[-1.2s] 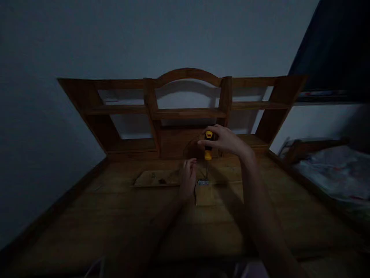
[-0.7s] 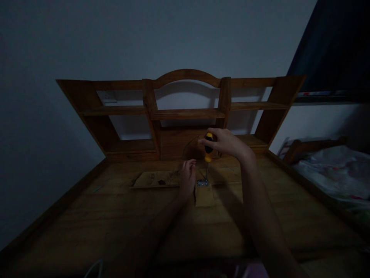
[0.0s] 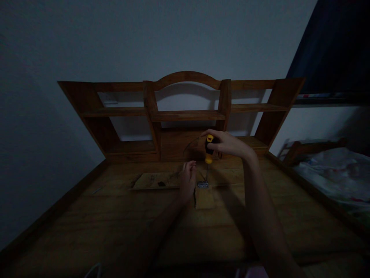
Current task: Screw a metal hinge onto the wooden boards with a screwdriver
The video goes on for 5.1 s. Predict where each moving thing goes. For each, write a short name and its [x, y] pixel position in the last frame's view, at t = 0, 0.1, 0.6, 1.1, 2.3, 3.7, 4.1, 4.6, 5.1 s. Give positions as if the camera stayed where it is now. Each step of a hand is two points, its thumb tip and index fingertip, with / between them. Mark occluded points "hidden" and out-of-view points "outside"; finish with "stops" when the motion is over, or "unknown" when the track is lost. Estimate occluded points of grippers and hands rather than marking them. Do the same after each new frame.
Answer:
right hand: [208, 146]/[201, 138] [207, 145]/[201, 138] [208, 146]/[200, 140] [204, 145]/[199, 140] [210, 146]/[202, 139] [205, 145]/[210, 138] [206, 142]/[202, 141] [206, 147]/[202, 142] [203, 147]/[205, 146]

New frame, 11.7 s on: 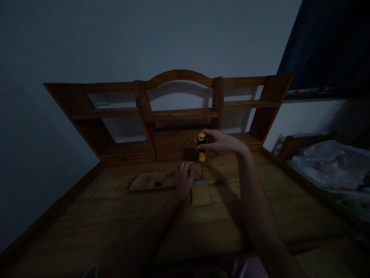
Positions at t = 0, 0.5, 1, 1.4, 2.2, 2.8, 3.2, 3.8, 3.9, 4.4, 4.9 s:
right hand: [199, 148]/[203, 143] [196, 143]/[203, 140] [199, 142]/[199, 139] [196, 141]/[203, 139] [194, 142]/[202, 139] [197, 143]/[196, 142] [206, 148]/[201, 142] [196, 145]/[205, 141] stops

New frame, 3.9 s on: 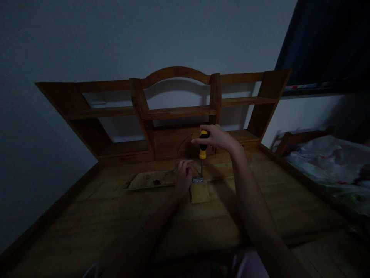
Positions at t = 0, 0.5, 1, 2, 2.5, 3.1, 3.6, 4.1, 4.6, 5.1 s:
right hand: [193, 142]/[204, 138] [197, 141]/[196, 138] [195, 140]/[195, 138] [195, 140]/[202, 138] [199, 142]/[198, 137] [198, 142]/[197, 137] [199, 143]/[199, 137] [195, 142]/[197, 137] [199, 143]/[197, 136] [200, 141]/[195, 133]

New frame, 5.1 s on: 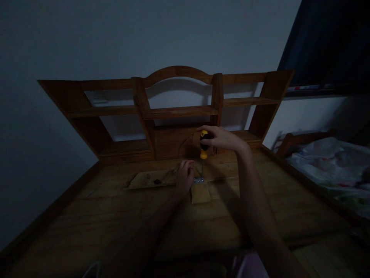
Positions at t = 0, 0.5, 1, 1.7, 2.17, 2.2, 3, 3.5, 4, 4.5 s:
right hand: [201, 141]/[197, 133] [200, 142]/[202, 138] [203, 144]/[200, 137] [203, 143]/[197, 133] [199, 142]/[205, 137] [199, 142]/[205, 137] [202, 142]/[202, 137] [198, 141]/[199, 137] [199, 144]/[196, 136] [200, 142]/[195, 137]

